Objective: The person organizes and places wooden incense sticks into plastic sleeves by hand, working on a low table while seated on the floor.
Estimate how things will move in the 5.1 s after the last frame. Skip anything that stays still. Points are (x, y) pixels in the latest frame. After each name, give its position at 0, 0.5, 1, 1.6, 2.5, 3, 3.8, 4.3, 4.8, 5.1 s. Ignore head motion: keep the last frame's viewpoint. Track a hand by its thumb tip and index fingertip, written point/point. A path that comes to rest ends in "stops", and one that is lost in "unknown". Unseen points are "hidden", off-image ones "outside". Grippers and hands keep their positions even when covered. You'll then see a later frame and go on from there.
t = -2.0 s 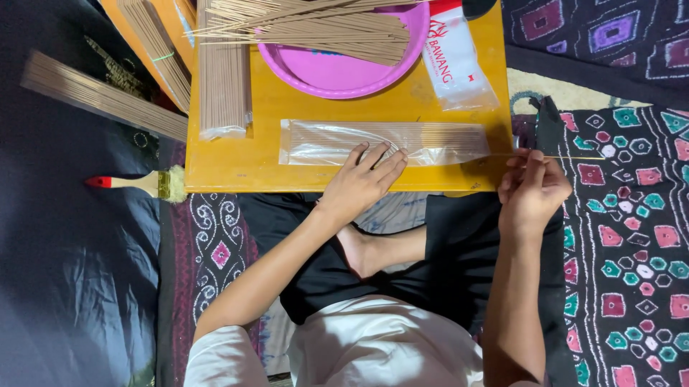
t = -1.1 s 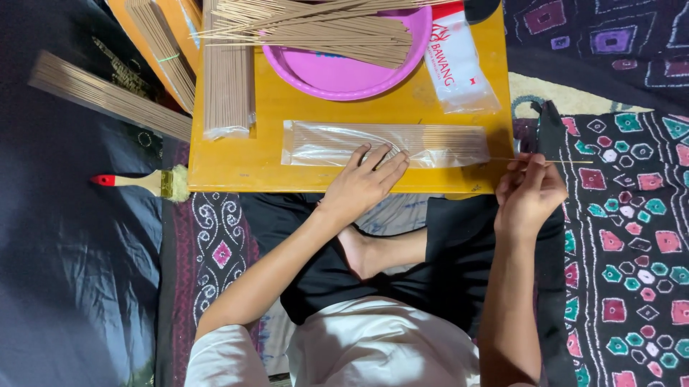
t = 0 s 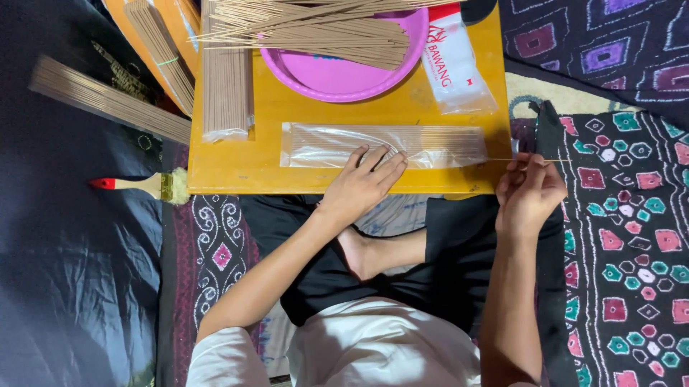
single wooden incense stick: (470, 159) (465, 161) (457, 159) (441, 161) (422, 161) (406, 159) (390, 158) (384, 159) hidden hidden
right hand: (539, 154)/(520, 159) (530, 153)/(513, 158) (527, 151)/(506, 153) (523, 156)/(503, 157) (518, 156)/(501, 157) (511, 159)/(498, 155) (492, 159)/(485, 151) (479, 157)/(478, 152) (483, 155)/(487, 148) (423, 153)/(423, 151)

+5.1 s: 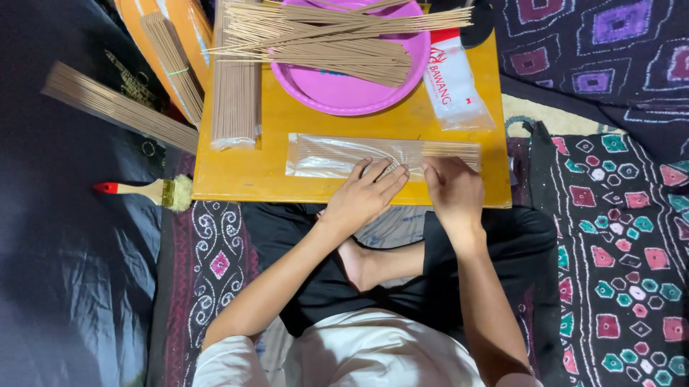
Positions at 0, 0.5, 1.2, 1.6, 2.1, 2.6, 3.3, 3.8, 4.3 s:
single wooden incense stick: hidden hidden hidden hidden hidden hidden hidden (318, 63) (342, 9)
left hand: (391, 200)/(407, 171) (350, 202)/(345, 171) (328, 203)/(309, 170) (332, 207)/(308, 169) (356, 171)/(342, 141) (323, 77)/(317, 74) (312, 69)/(322, 64) (317, 64)/(320, 60) (294, 81)/(297, 71)
right hand: (427, 164)/(426, 163) (425, 166)/(420, 169) (426, 159)/(424, 153) (416, 151)/(421, 145) (414, 146)/(420, 140) (370, 72)/(362, 66) (367, 63)/(366, 73) (380, 72)/(373, 61) (417, 102)/(411, 96)

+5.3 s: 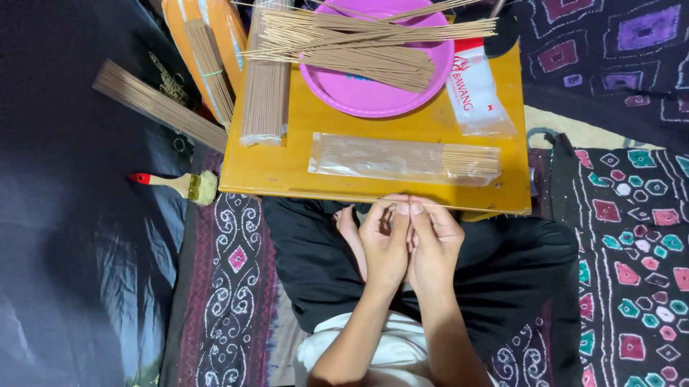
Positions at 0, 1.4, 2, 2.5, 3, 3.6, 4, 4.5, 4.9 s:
single wooden incense stick: (415, 203) (389, 201) (397, 201) (391, 198) (407, 200) (421, 199) (434, 198) (441, 198) (457, 201)
left hand: (402, 203)/(403, 201) (396, 199)/(402, 197) stops
right hand: (416, 207)/(413, 198) (425, 202)/(421, 189) (430, 202)/(424, 195) (422, 201)/(425, 186) (432, 203)/(424, 195) (429, 201)/(418, 196) (445, 199)/(434, 195) (439, 200)/(431, 193) (448, 200)/(437, 193)

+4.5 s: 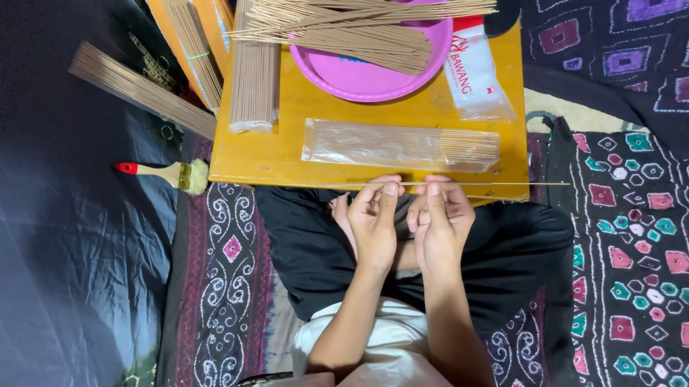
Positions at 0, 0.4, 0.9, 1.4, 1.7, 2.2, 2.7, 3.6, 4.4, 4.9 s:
single wooden incense stick: (441, 184) (457, 187) (475, 185) (490, 185) (502, 184) (661, 206) (622, 183) (597, 149) (588, 179) (561, 180)
left hand: (395, 182)/(400, 182) (391, 184)/(396, 184) (382, 180)/(388, 179) (369, 178)/(378, 173) (378, 178)/(385, 172) (435, 175)/(434, 166) (424, 167)/(423, 162) (424, 167)/(425, 165) (419, 170)/(424, 167) (424, 177)/(427, 168)
right hand: (438, 185)/(431, 179) (448, 185)/(437, 179) (458, 184)/(445, 182) (466, 180)/(456, 177) (494, 180)/(475, 179) (657, 202)/(637, 200) (630, 177)/(610, 181) (603, 148)/(583, 154) (578, 174)/(562, 175) (562, 179)/(546, 176)

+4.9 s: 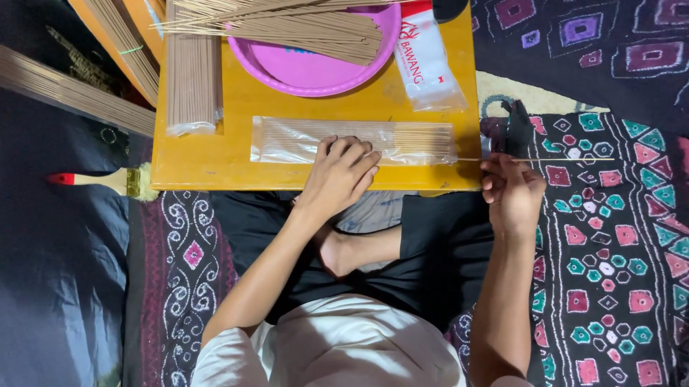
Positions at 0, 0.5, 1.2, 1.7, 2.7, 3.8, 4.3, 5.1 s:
single wooden incense stick: (509, 160) (512, 164) (511, 163) (499, 161) (478, 164) (454, 161) (437, 159) (417, 157)
right hand: (510, 159)/(495, 157) (505, 159)/(492, 157) (501, 158)/(487, 159) (531, 158)/(516, 159) (499, 161)/(490, 160) (507, 157)/(488, 158) (517, 157)/(498, 156) (501, 152)/(485, 151)

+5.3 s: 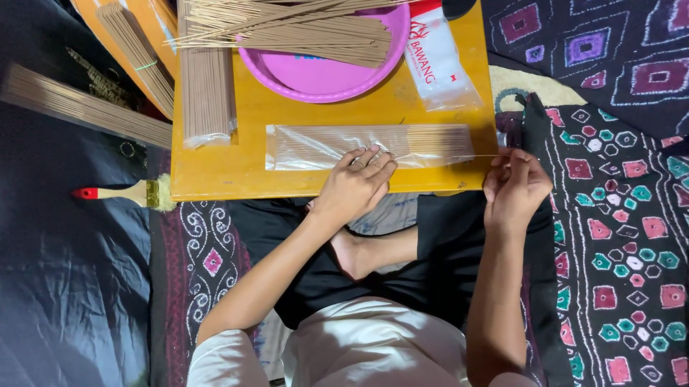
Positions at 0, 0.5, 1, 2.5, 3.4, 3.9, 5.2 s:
single wooden incense stick: (417, 157) (398, 156) (390, 157) (372, 157) hidden hidden hidden
left hand: (385, 173)/(393, 163) (385, 174)/(393, 163) (384, 172)/(394, 162) (383, 174)/(392, 164) (382, 173)/(390, 164) (383, 175)/(391, 166) (355, 166)/(344, 133)
right hand: (521, 152)/(505, 151) (501, 151)/(485, 151) (504, 154)/(490, 153) (475, 157)/(484, 146) (471, 159)/(474, 146) (467, 161)/(475, 146) (410, 138)/(403, 130)

